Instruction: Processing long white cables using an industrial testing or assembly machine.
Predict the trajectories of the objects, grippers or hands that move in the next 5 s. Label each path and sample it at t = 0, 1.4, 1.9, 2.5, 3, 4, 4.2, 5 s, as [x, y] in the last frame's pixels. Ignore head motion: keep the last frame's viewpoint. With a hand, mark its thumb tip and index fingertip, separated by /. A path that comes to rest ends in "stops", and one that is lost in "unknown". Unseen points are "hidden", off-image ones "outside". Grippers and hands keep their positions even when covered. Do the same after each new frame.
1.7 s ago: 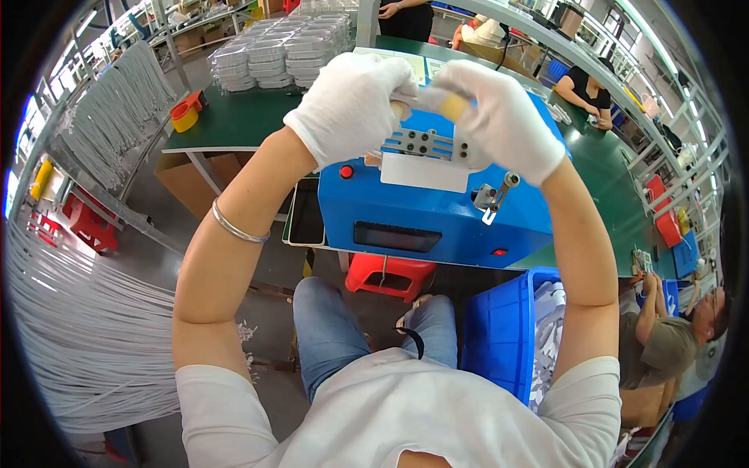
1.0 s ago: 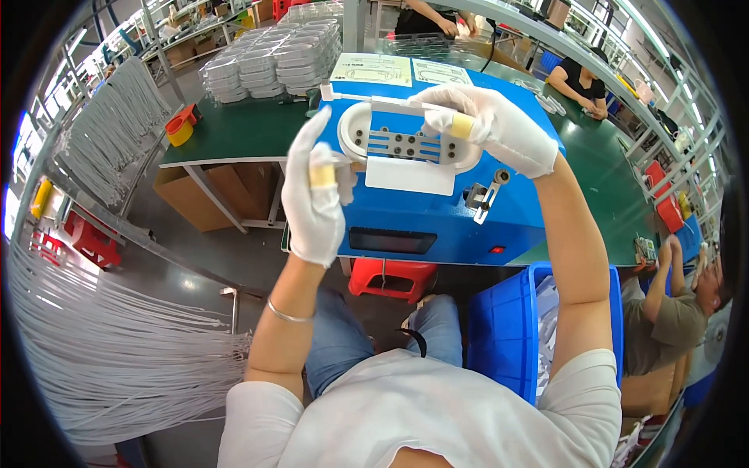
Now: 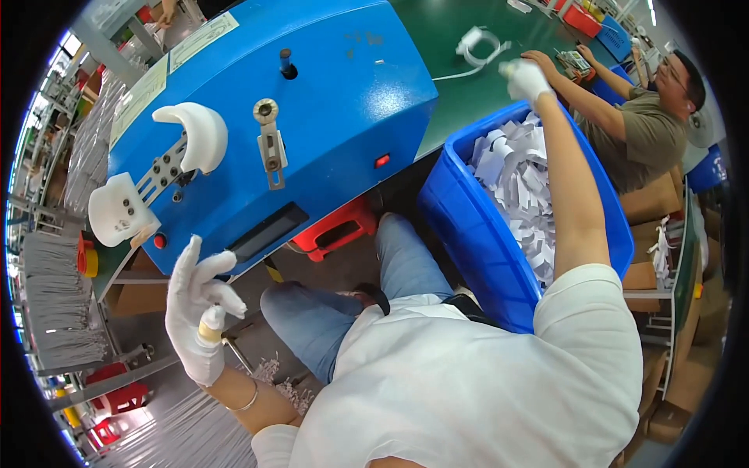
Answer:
white card cable holder: hidden [187, 141] [178, 154] [197, 126] [162, 160] [151, 177] stops
long white cable: hidden hidden hidden hidden [125, 460] [349, 401] [359, 370] [250, 326]
left hand: [222, 317]/[193, 239] [95, 207]/[86, 185] [96, 223]/[99, 190] [157, 260]/[140, 250] [120, 452]/[124, 456] [283, 282]/[259, 246] [352, 407]/[292, 328] [297, 310]/[320, 306]
right hand: [510, 82]/[504, 72] [240, 41]/[228, 34] [195, 94]/[198, 76] [193, 70]/[189, 41] [257, 174]/[178, 122] [423, 417]/[363, 397] [439, 301]/[419, 291] [375, 300]/[342, 219]

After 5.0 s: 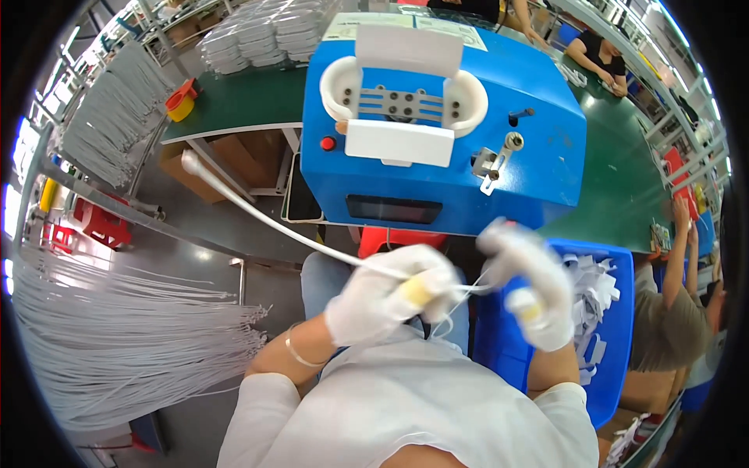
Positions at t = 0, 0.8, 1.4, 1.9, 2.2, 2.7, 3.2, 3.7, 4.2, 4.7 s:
long white cable: [374, 267] [524, 182] [604, 131] [614, 146] [591, 159] [557, 166] [542, 146] [476, 128] [472, 114] [401, 100]
left hand: [447, 278]/[447, 289] [329, 103]/[328, 108] [338, 152]/[328, 148] [384, 263]/[381, 259] [443, 309]/[439, 305] [476, 323]/[488, 295] [450, 307]/[467, 277] [344, 68]/[363, 51] [390, 28]/[410, 27] [349, 61]/[363, 54]
right hand: [506, 305]/[500, 241] [577, 211]/[570, 224] [620, 139]/[613, 143] [632, 158]/[624, 166] [613, 181]/[608, 186] [580, 192]/[574, 207] [565, 169]/[559, 193] [560, 130]/[562, 130] [452, 3]/outside [456, 99]/[433, 62]

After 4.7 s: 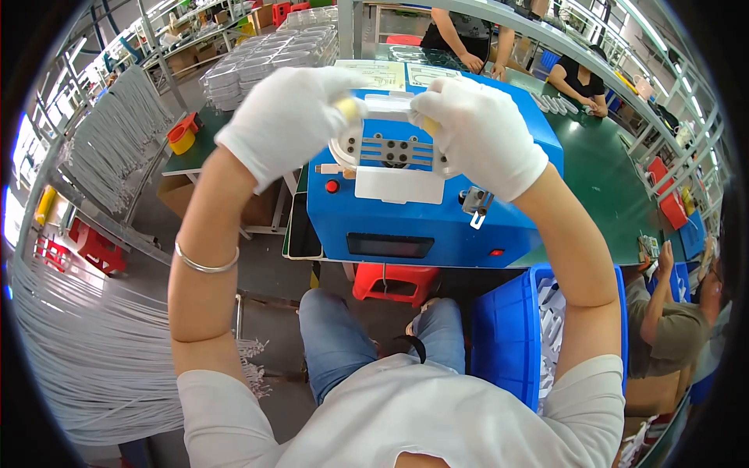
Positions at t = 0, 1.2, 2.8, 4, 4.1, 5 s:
white card cable holder: [396, 147] [400, 152] [592, 220] stops
long white cable: [396, 147] [401, 151] [590, 222] stops
white card cable holder: hidden hidden hidden [420, 153] [416, 149] [403, 146]
left hand: [353, 115]/[364, 108] [377, 118]/[376, 107] [368, 266]/[357, 217] [356, 114]/[359, 79] [361, 111]/[365, 79] [355, 182]/[362, 194]
right hand: [443, 145]/[423, 114] [403, 109]/[412, 108] [579, 262]/[582, 258] [496, 153]/[493, 130] [485, 145]/[483, 122] [451, 112]/[444, 97]

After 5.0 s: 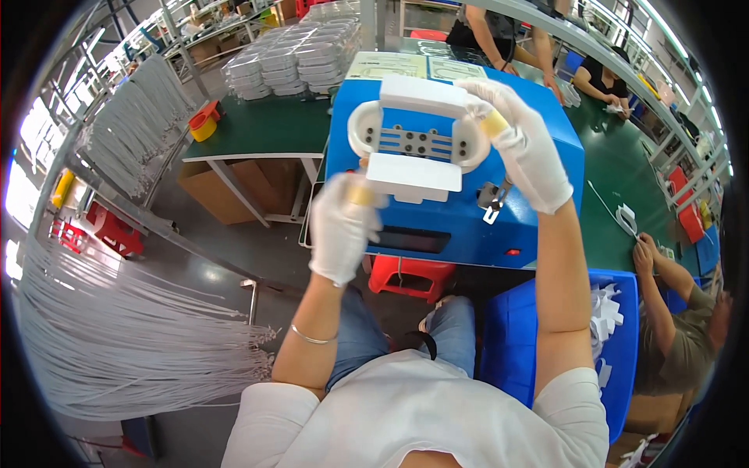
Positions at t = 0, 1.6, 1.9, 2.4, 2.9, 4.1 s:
long white cable: hidden [272, 249] [389, 277] [491, 350] [506, 358] [523, 227]
left hand: [370, 174]/[377, 186] [355, 305]/[363, 294] [448, 324]/[457, 278] [348, 347]/[356, 280] [439, 361]/[453, 392] [346, 149]/[345, 158]
right hand: [468, 106]/[462, 90] [345, 275]/[332, 204] [481, 259]/[464, 260] [623, 268]/[591, 274] [512, 325]/[512, 328] [552, 249]/[547, 255]

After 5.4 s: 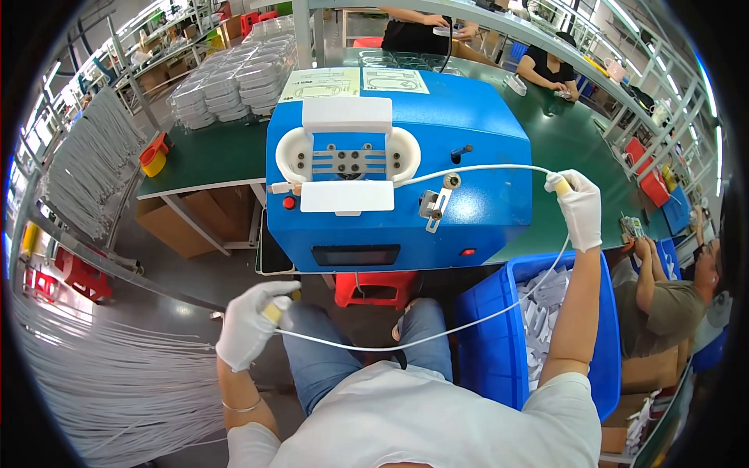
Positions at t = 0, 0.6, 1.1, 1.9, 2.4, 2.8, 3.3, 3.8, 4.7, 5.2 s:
long white cable: [532, 168] [509, 188] [498, 186] [446, 165] [451, 161] [253, 169] [250, 203] [354, 252] [272, 252] [339, 291]
left hand: [288, 296]/[293, 287] [394, 341]/[401, 330] [370, 344]/[375, 337] [369, 315]/[381, 291] [322, 263]/[338, 243] [240, 184]/[274, 192] [249, 220]/[280, 240] [388, 323]/[413, 296] [292, 284]/[321, 282] [256, 217]/[274, 240]
right hand: [553, 171]/[549, 182] [531, 190]/[532, 201] [525, 196]/[524, 204] [499, 155]/[502, 155] [516, 139]/[512, 141] [421, 312]/[408, 308] [385, 329]/[349, 327] [430, 314]/[393, 310] [467, 275]/[392, 284] [398, 335]/[372, 335]

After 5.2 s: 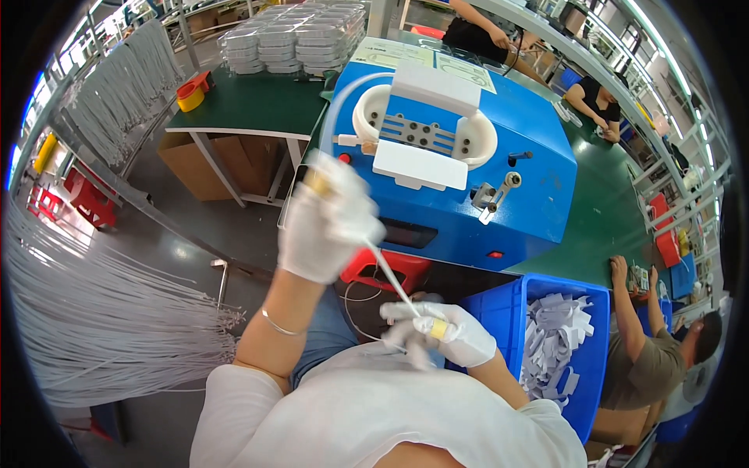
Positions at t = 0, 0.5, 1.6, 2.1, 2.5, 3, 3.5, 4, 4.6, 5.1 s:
long white cable: [380, 260] [479, 237] [464, 271] [496, 314] [507, 272] [534, 263] [579, 277] [584, 226] [532, 204] [525, 195]
left hand: [315, 163]/[333, 190] [310, 266]/[312, 264] [358, 136]/[361, 147] [347, 211]/[351, 204] [227, 356]/[222, 348] [288, 364]/[287, 373] [415, 330]/[414, 348] [402, 330]/[404, 347] [424, 343]/[426, 344] [402, 352]/[408, 347]
right hand: [423, 318]/[391, 314] [519, 280]/[482, 275] [545, 172]/[547, 189] [565, 174]/[564, 188] [570, 170]/[567, 186] [588, 181]/[582, 192] [606, 205]/[599, 211] [607, 247]/[601, 256] [557, 223]/[552, 234] [557, 221]/[547, 238]

